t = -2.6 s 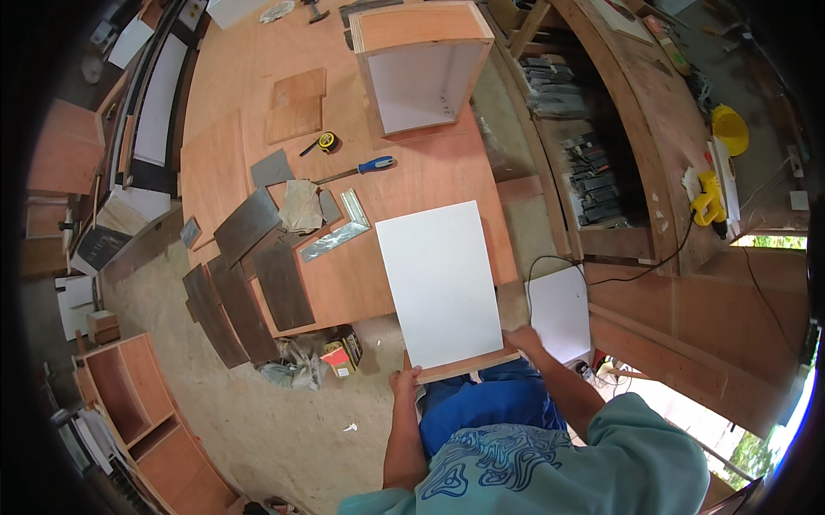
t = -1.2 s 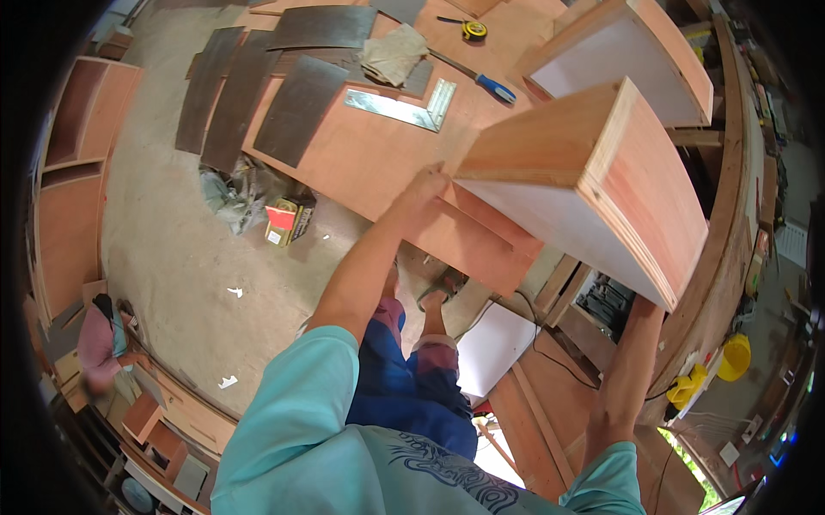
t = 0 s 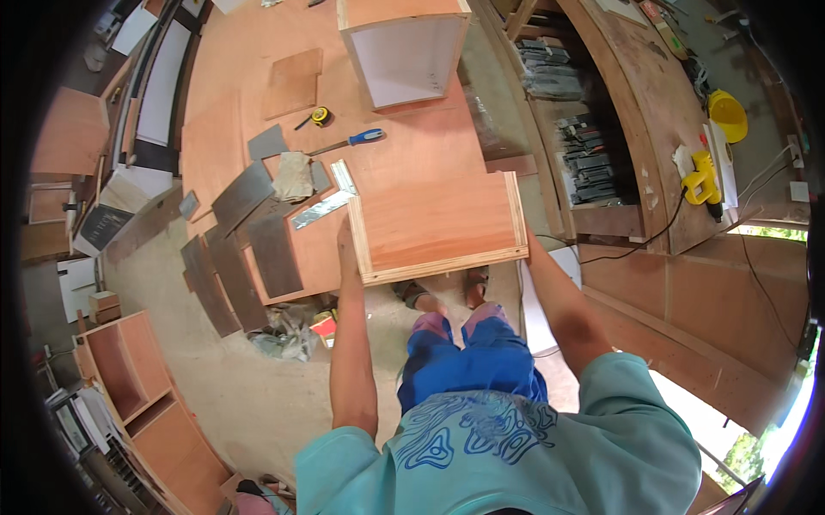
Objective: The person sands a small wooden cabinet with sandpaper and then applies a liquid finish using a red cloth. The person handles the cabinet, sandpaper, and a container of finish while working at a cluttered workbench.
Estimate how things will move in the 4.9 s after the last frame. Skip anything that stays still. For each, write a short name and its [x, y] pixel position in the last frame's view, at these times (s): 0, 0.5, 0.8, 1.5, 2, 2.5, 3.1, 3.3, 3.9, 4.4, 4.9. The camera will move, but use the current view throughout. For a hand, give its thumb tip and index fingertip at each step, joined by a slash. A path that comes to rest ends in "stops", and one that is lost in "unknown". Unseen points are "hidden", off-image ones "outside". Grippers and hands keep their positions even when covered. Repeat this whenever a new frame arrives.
wide plywood drawer box with white lining: [438, 228] [441, 225] [441, 225] [441, 225] [449, 222] [431, 231] [444, 225] [444, 225] [423, 232] [418, 230] [414, 228]
dark sandpaper block: [318, 176] [318, 176] [318, 176] [318, 176] [318, 176] [318, 176] [318, 176] [318, 176] [318, 176] [296, 168] [296, 172]
left hand: [348, 215]/[357, 206] [406, 295]/[385, 256] [385, 286]/[362, 256] [506, 253]/[474, 210] [486, 206]/[470, 188] [496, 181]/[486, 184] [377, 219]/[343, 218] [356, 229]/[344, 236] [336, 212]/[325, 197] [301, 189]/[285, 182] [308, 193]/[289, 188]
right hand: [502, 185]/[493, 187] [423, 286]/[447, 235] [462, 288]/[456, 249] [553, 273]/[555, 263] [551, 229]/[546, 223] [536, 234]/[527, 226] [518, 148]/[510, 133] [484, 164]/[473, 135] [473, 196]/[474, 181] stops

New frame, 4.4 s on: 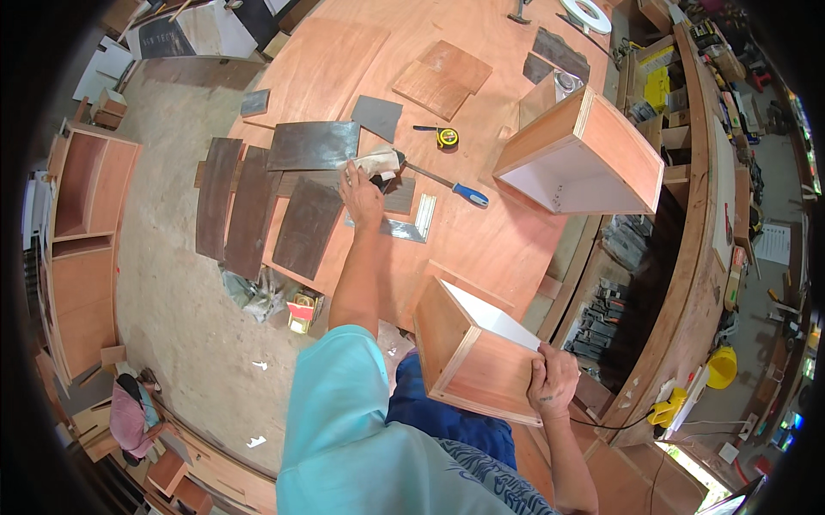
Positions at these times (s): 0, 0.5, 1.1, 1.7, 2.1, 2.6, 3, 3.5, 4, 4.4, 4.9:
wide plywood drawer box with white lining: [480, 351] [480, 351] [497, 371] [497, 371] [497, 371] [500, 367] [500, 367] [511, 377] [515, 367] [502, 369] [493, 361]
dark sandpaper block: [389, 170] [386, 172] [386, 392] [574, 435] [531, 415] [407, 385] [494, 410] [448, 386] [451, 373] [477, 294] [535, 409]
crumpled beige rag: [374, 165] [364, 164] [447, 365] [421, 456] [443, 379] [452, 382] [441, 383] [421, 396] [423, 387] [403, 364] [371, 327]
left hand: [375, 188]/[365, 168] [379, 196]/[363, 174] [403, 417]/[407, 354] [400, 472]/[391, 457] [412, 360]/[402, 335] [446, 370]/[439, 351] [447, 366]/[427, 337] [460, 389]/[428, 349] [454, 379]/[420, 347] [456, 379]/[426, 342] [463, 318]/[436, 312]
right hand: [537, 359]/[543, 348] [537, 361]/[543, 350] [538, 365]/[557, 323] [559, 425]/[577, 397] [528, 414]/[523, 407] [413, 379]/[399, 360] [496, 413]/[490, 401] [448, 378]/[439, 363] [447, 362]/[441, 342] [454, 298]/[460, 271] [507, 412]/[519, 395]

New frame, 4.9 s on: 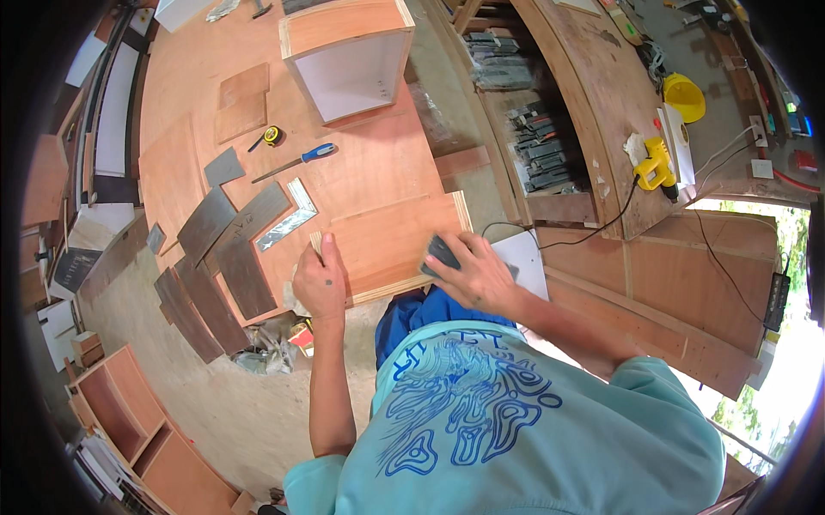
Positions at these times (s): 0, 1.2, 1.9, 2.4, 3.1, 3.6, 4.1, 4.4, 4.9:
dark sandpaper block: [446, 256] [418, 272] [549, 136] [499, 143] [646, 115] [616, 124] [620, 100] [524, 42] [509, 67]
crumpled beige rag: [295, 299] hidden hidden [459, 108] [584, 108] [631, 114] stops
left hand: [328, 237]/[318, 250] [310, 237]/[320, 227] [253, 236]/[257, 228] [478, 105]/[458, 81] [667, 127]/[667, 119] unknown
right hand: [441, 278]/[430, 256] [422, 300]/[401, 283] [537, 144]/[545, 121] [514, 122]/[494, 115] [638, 118]/[645, 107] [611, 135]/[615, 115] [613, 109]/[621, 95] [521, 52]/[525, 35] [511, 77]/[503, 60]

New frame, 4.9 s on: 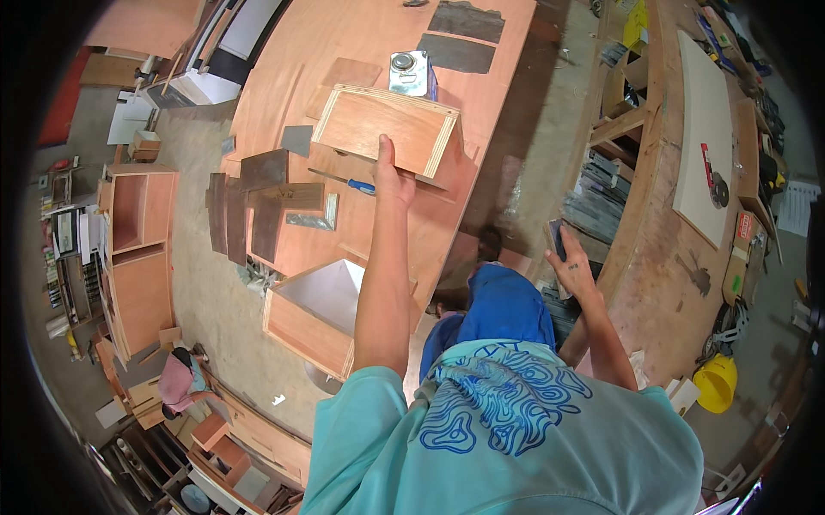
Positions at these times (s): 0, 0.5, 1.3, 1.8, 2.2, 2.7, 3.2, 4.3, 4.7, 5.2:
narrow plywood drawer box with white bottom: [389, 135] [379, 210] [375, 237] [372, 248] [368, 249] [368, 248] [370, 239] [373, 227] stops
dark sandpaper block: [559, 239] [571, 268] [416, 242] [326, 204] [299, 182] [356, 216] [391, 251] [374, 280] [344, 274] [347, 271]
left hand: [385, 136]/[392, 134] [372, 216]/[379, 207] [316, 209]/[320, 211] [300, 222]/[314, 216] [301, 223]/[316, 214] [305, 224]/[318, 213] [306, 221]/[311, 217] [307, 214]/[317, 210] [311, 213]/[317, 208] [304, 213]/[317, 207]
right hand: [549, 252]/[564, 225] [556, 279]/[575, 256] [425, 262]/[406, 242] [346, 221]/[326, 205] [318, 201]/[301, 187] [367, 229]/[348, 215] [400, 265]/[382, 249] [388, 297]/[371, 283] [364, 295]/[345, 282] [366, 294]/[348, 281]

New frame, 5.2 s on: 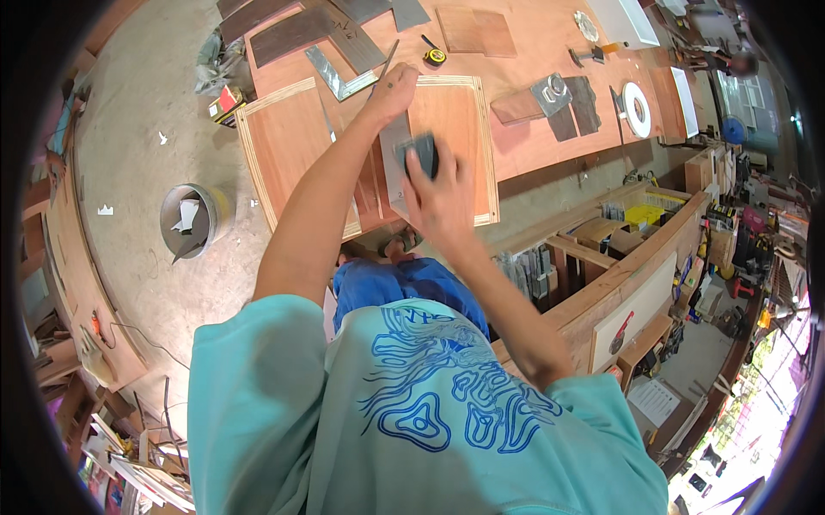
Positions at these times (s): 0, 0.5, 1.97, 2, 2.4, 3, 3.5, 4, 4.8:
dark sandpaper block: [419, 157] [458, 165] [439, 87] [448, 46] [473, 179] [474, 200] [463, 221] [406, 94] [473, 208]
left hand: [411, 68]/[414, 76] [408, 69]/[414, 77] [418, 179]/[404, 166] [420, 178]/[405, 165] [413, 180]/[406, 175] [406, 195]/[409, 185] [436, 232]/[426, 221] [431, 231]/[420, 216] [403, 219]/[404, 208]
right hand: [408, 192]/[410, 166] [444, 187]/[452, 162] [441, 107]/[437, 84] [445, 79]/[442, 57] [465, 192]/[465, 165] [474, 213]/[466, 193] [466, 244]/[444, 232] [413, 132]/[404, 107] [462, 227]/[465, 205]

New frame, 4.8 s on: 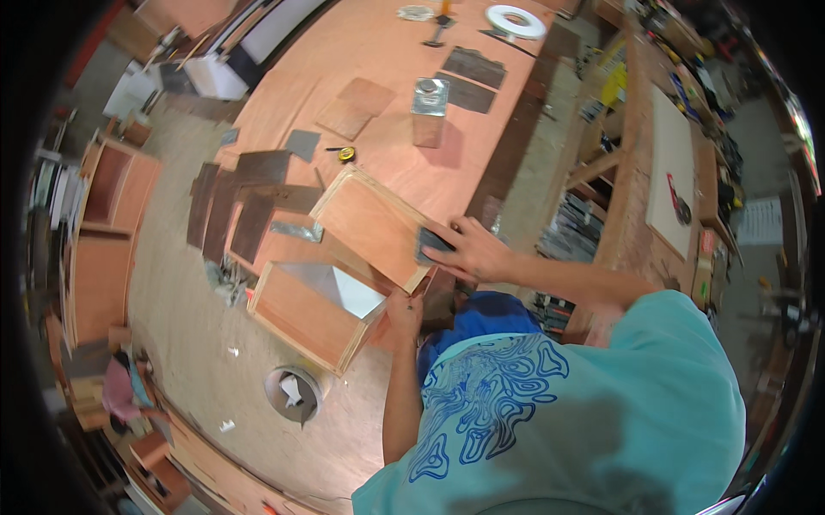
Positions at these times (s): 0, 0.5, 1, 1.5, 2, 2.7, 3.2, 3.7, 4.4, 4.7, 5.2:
dark sandpaper block: [436, 246] [619, 336] [629, 357] hidden hidden hidden hidden hidden hidden hidden hidden
flat red applicator: [255, 301] [255, 301] [255, 301] [255, 301] [255, 301] [255, 301] [255, 301] [255, 301] [255, 301] [251, 300] [253, 318]
left hand: [416, 289]/[412, 281] [409, 330]/[406, 332] [392, 361]/[390, 362] [387, 391]/[395, 400] [357, 389]/[362, 384] [420, 414]/[425, 414] [341, 447]/[347, 442] [365, 454]/[372, 450] [303, 398]/[306, 394] [299, 364]/[297, 363] [277, 318]/[262, 305]
right hand: [442, 264]/[427, 250] [637, 326]/[633, 320] [616, 349]/[632, 352] [601, 254]/[606, 253] [530, 259]/[522, 246] [485, 284]/[492, 282] [423, 353]/[431, 351] [312, 351]/[309, 347] [272, 312]/[264, 310] [262, 315]/[251, 313] [263, 309]/[267, 310]

